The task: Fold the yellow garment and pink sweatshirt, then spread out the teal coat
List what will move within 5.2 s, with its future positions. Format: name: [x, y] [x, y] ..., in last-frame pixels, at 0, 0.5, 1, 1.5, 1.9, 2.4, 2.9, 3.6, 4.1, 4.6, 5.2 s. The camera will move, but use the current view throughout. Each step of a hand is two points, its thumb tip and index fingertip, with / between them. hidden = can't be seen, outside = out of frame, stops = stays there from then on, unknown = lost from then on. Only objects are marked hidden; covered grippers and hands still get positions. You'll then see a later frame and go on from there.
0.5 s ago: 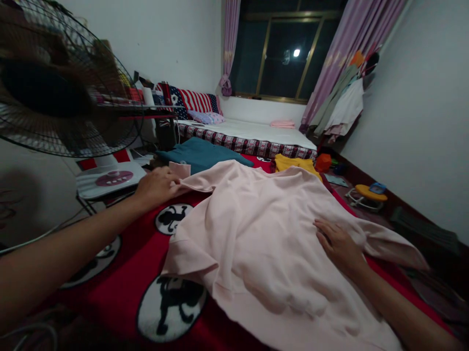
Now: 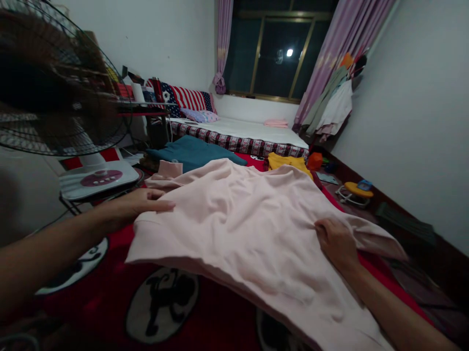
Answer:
pink sweatshirt: [256, 226] [253, 230] [255, 234] [257, 236] [256, 235] [256, 227] [263, 228] [258, 232] [254, 227] stops
left hand: [177, 213]/[176, 215] [217, 176]/[219, 169] [230, 175]/[227, 174] [250, 175]/[251, 174] [253, 183]/[248, 173] [240, 164]/[240, 160] [253, 205]/[250, 190] [241, 199]/[240, 192] [241, 199]/[240, 192] [240, 199]/[239, 192] [242, 200]/[244, 193]
right hand: [318, 226]/[316, 228] [317, 204]/[318, 200] [308, 200]/[310, 201] [299, 184]/[308, 173] [298, 170]/[297, 172] unknown

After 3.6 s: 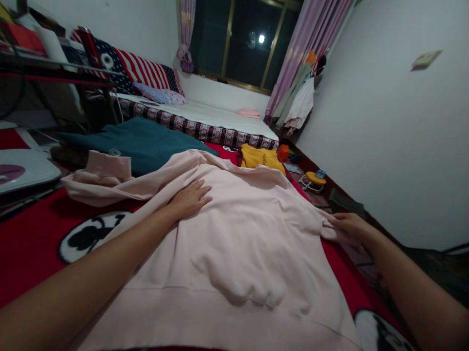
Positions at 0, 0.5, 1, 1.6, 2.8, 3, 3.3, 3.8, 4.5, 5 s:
pink sweatshirt: [231, 232] [226, 232] [228, 233] [226, 233] [228, 233] [229, 234] [227, 223] [231, 217] [232, 226] [231, 239]
right hand: [325, 217]/[327, 220] [274, 234]/[266, 226] [285, 210]/[283, 199] [274, 220]/[268, 207] unknown

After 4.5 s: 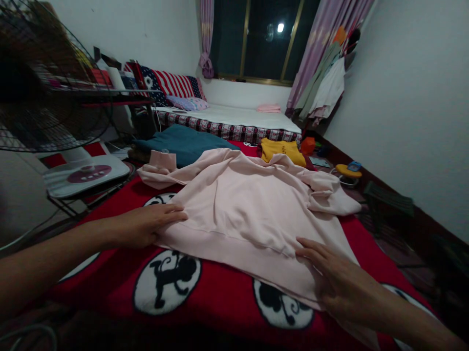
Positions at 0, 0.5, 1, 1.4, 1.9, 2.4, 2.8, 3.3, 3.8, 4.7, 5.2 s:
pink sweatshirt: [253, 203] [252, 205] [251, 222] [257, 225] [243, 219] [239, 211] [244, 214] [247, 212] [250, 212] [246, 212] [244, 216]
left hand: [154, 235]/[187, 219] [148, 217]/[161, 227] [211, 240]/[209, 237] [254, 208]/[253, 193] [229, 174]/[234, 171] [200, 145]/[197, 146] [233, 156]/[234, 157] [259, 168]/[261, 169] [255, 179]/[253, 170] [234, 163]/[238, 150] [239, 166]/[241, 152]
right hand: [332, 290]/[295, 256] [354, 246]/[347, 244] [299, 233]/[293, 231] [278, 187]/[282, 181] [261, 182]/[262, 177] [257, 181]/[258, 173] [250, 184]/[251, 177] [265, 173]/[262, 172] [268, 173]/[266, 170] [285, 187]/[283, 187] [274, 198]/[269, 197]

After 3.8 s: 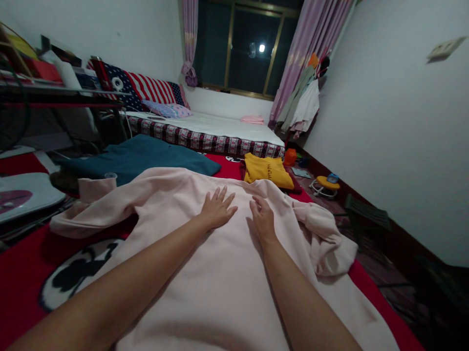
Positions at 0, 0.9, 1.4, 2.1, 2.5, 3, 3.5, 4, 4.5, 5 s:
pink sweatshirt: [231, 253] [224, 261] [221, 265] [224, 264] [231, 255] [231, 260] [226, 256] [228, 256] [224, 260] [222, 264]
left hand: [237, 207]/[235, 194] [210, 190]/[215, 173] [217, 191]/[219, 174] [196, 204]/[198, 201] [214, 183]/[209, 164] [226, 208]/[223, 195] [224, 204]/[222, 194] [223, 204]/[222, 194] [223, 204]/[222, 194] [218, 221]/[217, 206]
right hand: [252, 201]/[250, 196] [272, 222]/[270, 222] [259, 237]/[254, 236] [284, 203]/[284, 202] [274, 198]/[293, 181] [269, 209]/[273, 204] [229, 191]/[230, 183] [256, 207]/[258, 196] [238, 212]/[245, 201] [228, 219]/[228, 207]

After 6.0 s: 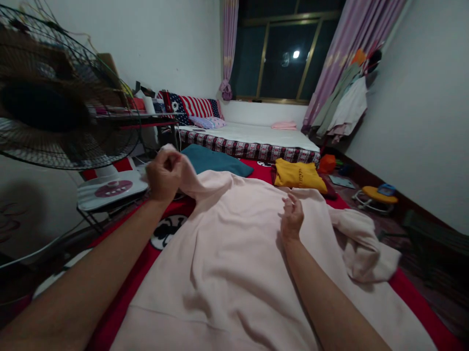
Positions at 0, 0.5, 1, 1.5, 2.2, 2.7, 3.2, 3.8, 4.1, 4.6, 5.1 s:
pink sweatshirt: [253, 252] [270, 259] [266, 257] [272, 257] [264, 262] [260, 273] [292, 264] [284, 245] [282, 240] [283, 240] [284, 256]
left hand: [181, 162]/[183, 157] [271, 232]/[274, 217] [253, 201]/[255, 194] [241, 191]/[243, 190] [210, 243]/[218, 213] [203, 242]/[204, 240] [274, 266]/[266, 278] [266, 229]/[261, 214] [267, 229]/[261, 214] [266, 230]/[261, 215] [261, 229]/[258, 215]
right hand: [289, 201]/[287, 194] [312, 206]/[318, 196] [279, 217]/[275, 207] [317, 210]/[318, 212] [264, 241]/[258, 233] [291, 202]/[281, 197] [301, 220]/[298, 217] [254, 179]/[258, 177] [256, 178]/[260, 180] [248, 181]/[249, 182] [260, 195]/[253, 187]

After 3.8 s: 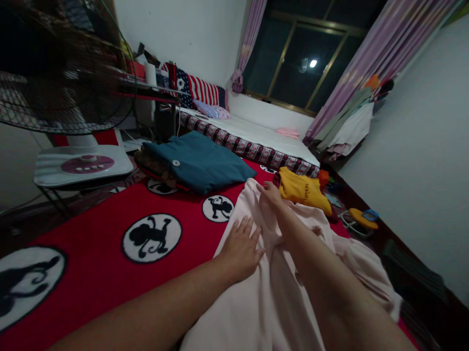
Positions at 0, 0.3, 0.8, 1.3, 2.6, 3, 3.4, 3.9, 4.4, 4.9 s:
pink sweatshirt: [282, 268] [280, 262] [282, 262] [283, 285] [287, 298] [287, 294] [298, 306] [295, 292] [301, 278] [296, 278]
left hand: [267, 249]/[262, 228] [268, 250]/[262, 228] [266, 251]/[262, 230] [260, 247]/[258, 228] [267, 255]/[267, 233] [267, 256]/[268, 238] [239, 213]/[245, 209] [241, 213]/[242, 209] [250, 221]/[249, 211] [245, 201]/[246, 192]
right hand: [258, 185]/[262, 183] [260, 184]/[263, 186] [250, 185]/[251, 186] [264, 206]/[256, 195] [308, 257]/[309, 252] [388, 208]/[394, 198] [406, 228]/[408, 218] outside/[227, 338] outside [227, 279]/[230, 246]

